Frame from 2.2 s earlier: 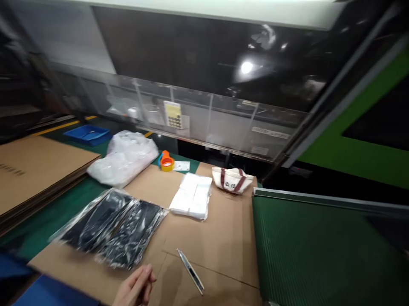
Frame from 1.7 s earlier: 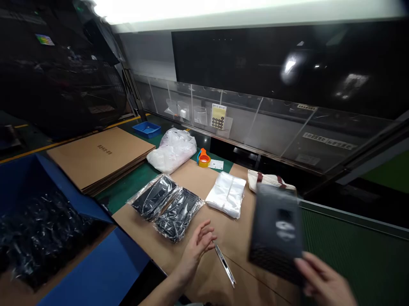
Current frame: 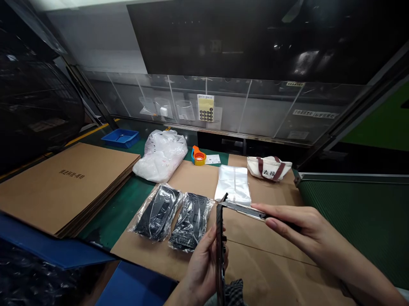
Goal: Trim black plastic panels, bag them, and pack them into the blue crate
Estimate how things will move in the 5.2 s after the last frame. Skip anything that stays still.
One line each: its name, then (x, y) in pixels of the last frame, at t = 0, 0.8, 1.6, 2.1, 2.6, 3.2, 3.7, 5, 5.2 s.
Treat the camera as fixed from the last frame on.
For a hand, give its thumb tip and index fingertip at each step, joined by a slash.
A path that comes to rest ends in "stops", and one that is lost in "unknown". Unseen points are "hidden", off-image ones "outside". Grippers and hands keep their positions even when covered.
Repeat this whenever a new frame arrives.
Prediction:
black plastic panel: (220, 251) (220, 256) (219, 259) (219, 261) (219, 261) (220, 250) (215, 217) (250, 233) (248, 230)
silver utility knife: (246, 211) (244, 225) (244, 222) (243, 220) (245, 220) (267, 217) (246, 253) (254, 267) (254, 267)
left hand: (216, 228)/(221, 228) (217, 231)/(222, 237) (217, 231)/(222, 237) (216, 231)/(221, 237) (216, 231)/(223, 237) (200, 215)/(204, 212) (199, 221)/(190, 207) (194, 230)/(222, 222) (196, 222)/(217, 213)
right hand: (270, 223)/(251, 206) (271, 241)/(250, 222) (270, 242)/(249, 220) (269, 235)/(250, 215) (272, 237)/(251, 218) (265, 233)/(256, 219) (245, 247)/(243, 242) (293, 225)/(277, 214) (294, 224)/(277, 213)

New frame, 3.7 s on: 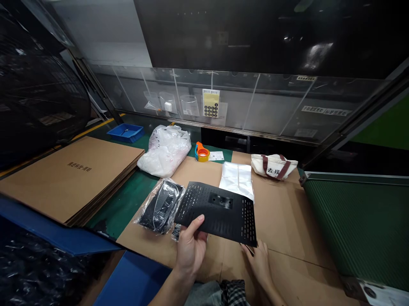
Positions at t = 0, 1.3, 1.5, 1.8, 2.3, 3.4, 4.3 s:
black plastic panel: (219, 212) (255, 229) (252, 226) (245, 223) (231, 233) (237, 223) (246, 223)
silver utility knife: (249, 249) (257, 257) stops
left hand: (203, 216)/(194, 201) (199, 224)/(227, 217) (201, 216)/(222, 209) (201, 212)/(206, 207) (180, 215)/(195, 198) (198, 226)/(188, 195) (217, 239)/(197, 200)
right hand: (248, 243)/(245, 239) (299, 224)/(283, 212) (301, 223)/(283, 211) (294, 222)/(273, 215) (269, 242)/(261, 228) (263, 235)/(293, 209) (276, 229)/(282, 209)

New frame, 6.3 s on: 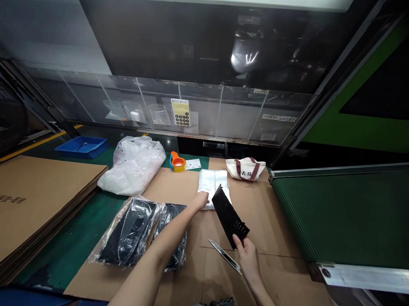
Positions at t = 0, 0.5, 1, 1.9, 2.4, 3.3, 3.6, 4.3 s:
black plastic panel: (229, 218) (222, 218) (227, 216) (221, 236) (226, 229) (224, 227) (233, 220) (228, 226)
clear plastic bag: (213, 188) (213, 189) (213, 189) (204, 210) (210, 208) (206, 204) (215, 199) (213, 201)
left hand: (210, 201)/(208, 198) (210, 197)/(208, 196) (210, 187)/(208, 186) (210, 200)/(211, 203) (207, 202)/(206, 203) (207, 200)/(209, 202) (211, 203)/(212, 199) (207, 206)/(210, 209)
right hand: (235, 236)/(238, 248) (228, 237)/(225, 235) (231, 233)/(233, 244) (244, 248)/(240, 244) (238, 244)/(238, 242) (230, 247)/(229, 248) (234, 245)/(234, 245) (232, 250)/(236, 260)

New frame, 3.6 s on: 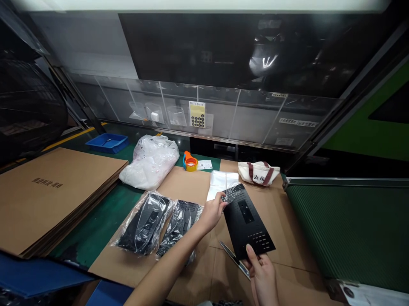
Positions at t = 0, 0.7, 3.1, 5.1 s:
black plastic panel: (247, 221) (241, 226) (216, 219) (187, 234)
clear plastic bag: (229, 199) (227, 200) (222, 220) (187, 234)
stack of bagged black panels: (181, 229) (181, 229) (181, 229) (189, 247)
left hand: (224, 202)/(226, 199) (221, 204)/(223, 208) (216, 202)/(225, 206) (180, 263)/(177, 234)
right hand: (248, 245)/(247, 246) (246, 250)/(249, 261) (235, 260)/(225, 244) (192, 258)/(193, 246)

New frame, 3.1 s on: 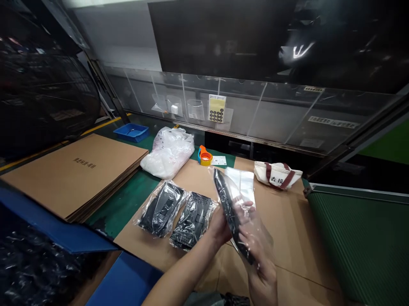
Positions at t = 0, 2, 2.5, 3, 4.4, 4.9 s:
black plastic panel: (231, 214) (199, 223) (193, 270) outside hidden hidden
clear plastic bag: (238, 217) (199, 223) (192, 265) outside hidden hidden
stack of bagged black panels: (194, 221) (200, 236) (192, 278) outside outside outside
left hand: (233, 198)/(241, 203) (192, 249)/(190, 222) outside/(177, 273) outside unknown
right hand: (249, 257)/(240, 240) (203, 247)/(204, 236) (203, 282)/(195, 262) outside outside outside

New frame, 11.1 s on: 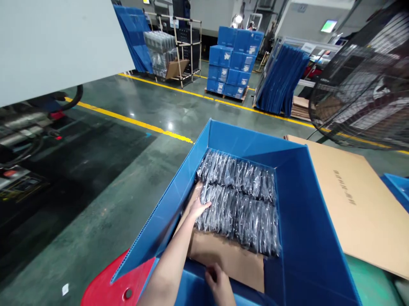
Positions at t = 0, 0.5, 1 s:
right hand: (207, 272)/(205, 271) (205, 281)/(201, 280) (205, 285)/(202, 279)

